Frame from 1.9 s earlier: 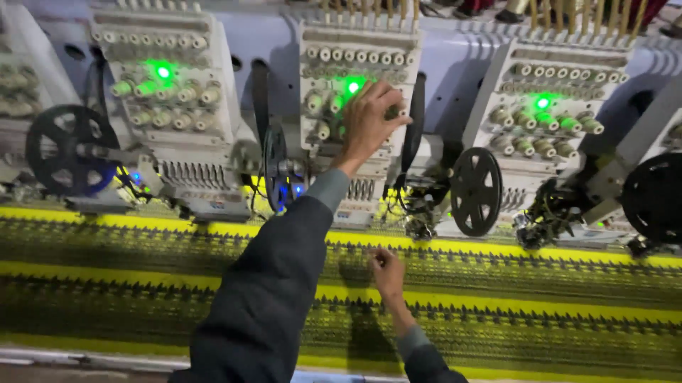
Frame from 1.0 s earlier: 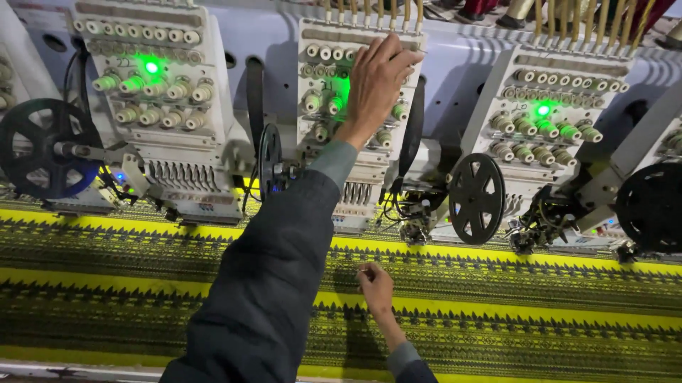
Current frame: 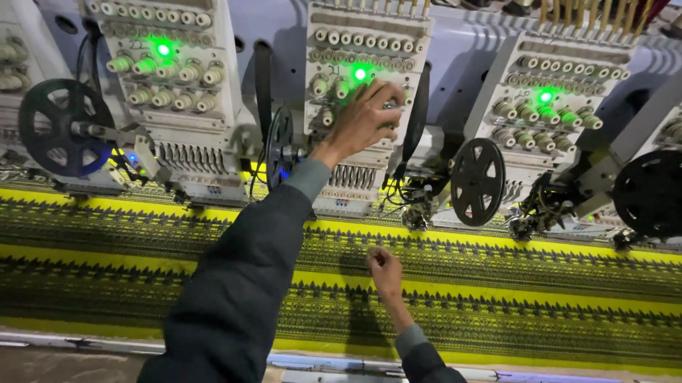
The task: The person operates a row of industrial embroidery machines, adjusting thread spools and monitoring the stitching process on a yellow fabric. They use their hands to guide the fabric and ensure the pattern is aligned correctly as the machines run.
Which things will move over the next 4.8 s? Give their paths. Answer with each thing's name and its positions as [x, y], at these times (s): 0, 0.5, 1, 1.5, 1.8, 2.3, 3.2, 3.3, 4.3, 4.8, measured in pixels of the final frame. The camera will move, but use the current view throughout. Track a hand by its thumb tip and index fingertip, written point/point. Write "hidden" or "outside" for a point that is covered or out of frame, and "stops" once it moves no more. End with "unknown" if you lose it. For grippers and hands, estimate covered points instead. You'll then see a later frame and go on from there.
cream thread tension knob: [396, 103] [401, 99] [404, 99] [412, 98] [414, 99] [413, 99] [419, 102] [418, 103] [400, 91] [400, 91]
left hand: [399, 137]/[393, 126] [393, 108]/[401, 93] [399, 103]/[401, 90] [404, 100]/[404, 89] [407, 101]/[407, 89] [406, 101]/[405, 90] [410, 102]/[409, 92] [409, 102]/[408, 92] [359, 220]/[363, 216] [347, 291]/[347, 293]
right hand: [372, 257]/[370, 254] [368, 259]/[364, 257] [364, 244]/[361, 243] [359, 222]/[372, 214] [364, 224]/[370, 216] [357, 228]/[356, 225] [362, 229]/[363, 228] [360, 227]/[361, 228] [358, 254]/[356, 260] [359, 270]/[356, 277]

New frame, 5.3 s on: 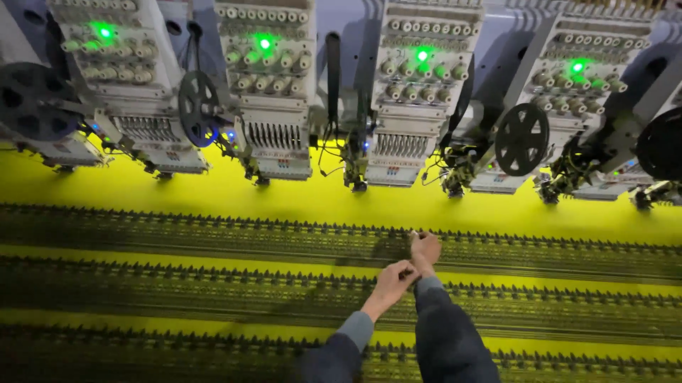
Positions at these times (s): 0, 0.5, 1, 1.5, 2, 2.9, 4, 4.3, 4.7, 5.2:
left hand: [420, 273]/[415, 278] [409, 271]/[405, 273] [391, 274]/[385, 278] [322, 241]/[322, 233] [327, 261]/[328, 248] [320, 217]/[312, 209] [335, 225]/[333, 224] [330, 224]/[329, 224] [337, 232]/[336, 229] [311, 233]/[314, 227]
right hand: [414, 233]/[416, 238] [400, 231]/[402, 237] [394, 240]/[396, 250] [380, 230]/[381, 231] [380, 238]/[386, 231] [378, 251]/[382, 245] [362, 254]/[367, 234] [354, 246]/[350, 223] [341, 240]/[338, 226] [329, 239]/[322, 232]

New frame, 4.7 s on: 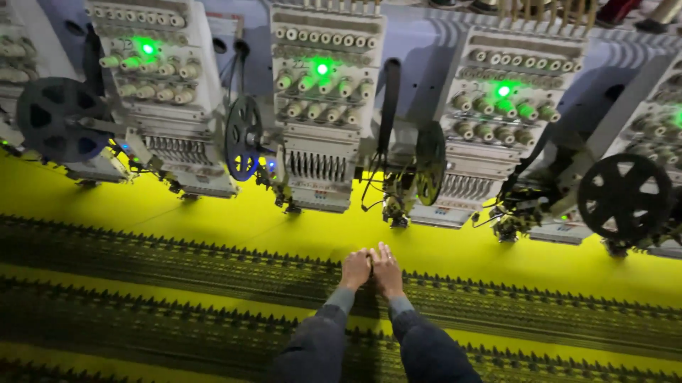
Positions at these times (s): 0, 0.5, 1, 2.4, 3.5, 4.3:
left hand: [371, 257]/[369, 253] [347, 258]/[349, 251] [291, 239]/[287, 250] [304, 252]/[311, 251] [240, 239]/[246, 238] [238, 236]/[232, 230]
right hand: [374, 265]/[370, 249] [361, 264]/[354, 256] [340, 244]/[342, 245] [315, 258]/[310, 258] [254, 288]/[252, 288] [257, 242]/[246, 225]

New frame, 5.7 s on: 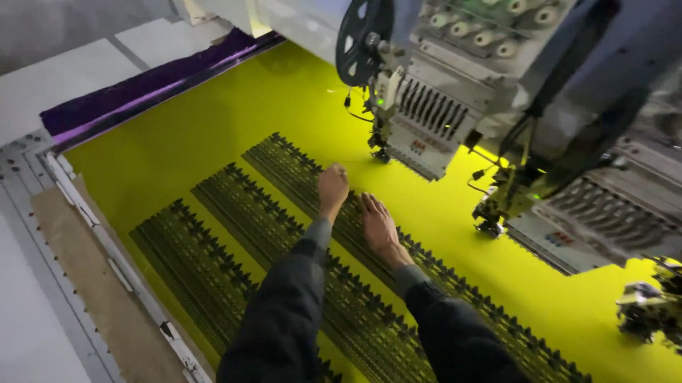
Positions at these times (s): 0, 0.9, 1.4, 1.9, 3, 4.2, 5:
left hand: [344, 170]/[345, 171] [344, 166]/[341, 157] [352, 170]/[352, 170] [370, 198]/[370, 201] outside outside outside
right hand: [366, 217]/[359, 197] [365, 193]/[356, 175] [357, 178]/[353, 169] [374, 209]/[373, 198] outside outside outside

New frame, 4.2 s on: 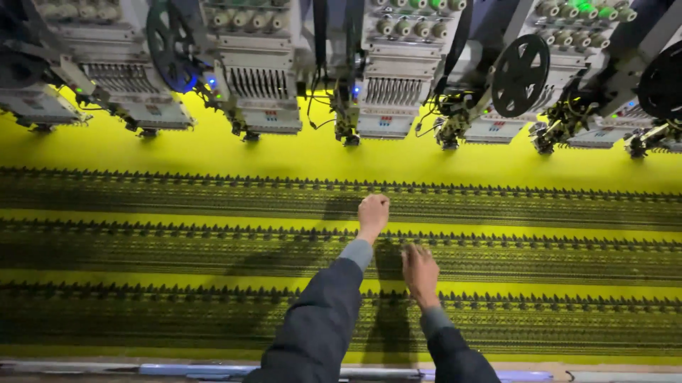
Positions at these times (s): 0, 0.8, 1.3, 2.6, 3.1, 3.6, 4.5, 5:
left hand: [386, 201]/[388, 202] [413, 174]/[411, 173] [395, 183]/[396, 180] [429, 178]/[427, 171] [441, 189]/[437, 190] [485, 228]/[485, 227] [479, 225]/[478, 225] [477, 226]/[476, 227]
right hand: [402, 249]/[407, 250] [429, 206]/[429, 190] [395, 184]/[393, 174] [446, 180]/[450, 178] [452, 175]/[450, 172] [509, 192]/[504, 184] [546, 162]/[541, 163] [565, 173]/[566, 170]

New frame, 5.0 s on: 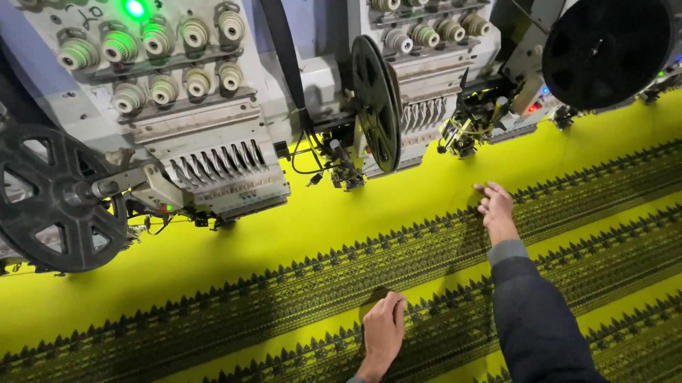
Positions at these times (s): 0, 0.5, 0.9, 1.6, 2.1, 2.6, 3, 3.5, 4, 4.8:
left hand: [405, 302]/[405, 300] [405, 302]/[406, 303] [430, 248]/[434, 245] [471, 256]/[474, 241] [474, 258]/[479, 250] [473, 258]/[477, 254] [490, 280]/[489, 278] [496, 290]/[494, 287] [495, 280]/[496, 275] [470, 253]/[483, 249]
right hand: [487, 187]/[488, 180] [479, 176]/[473, 170] [488, 198]/[481, 192] [493, 163]/[485, 163] [505, 139]/[506, 135] [504, 138]/[501, 145] [493, 153]/[497, 153] [501, 153]/[496, 152] [507, 141]/[502, 138] [467, 230]/[455, 218]

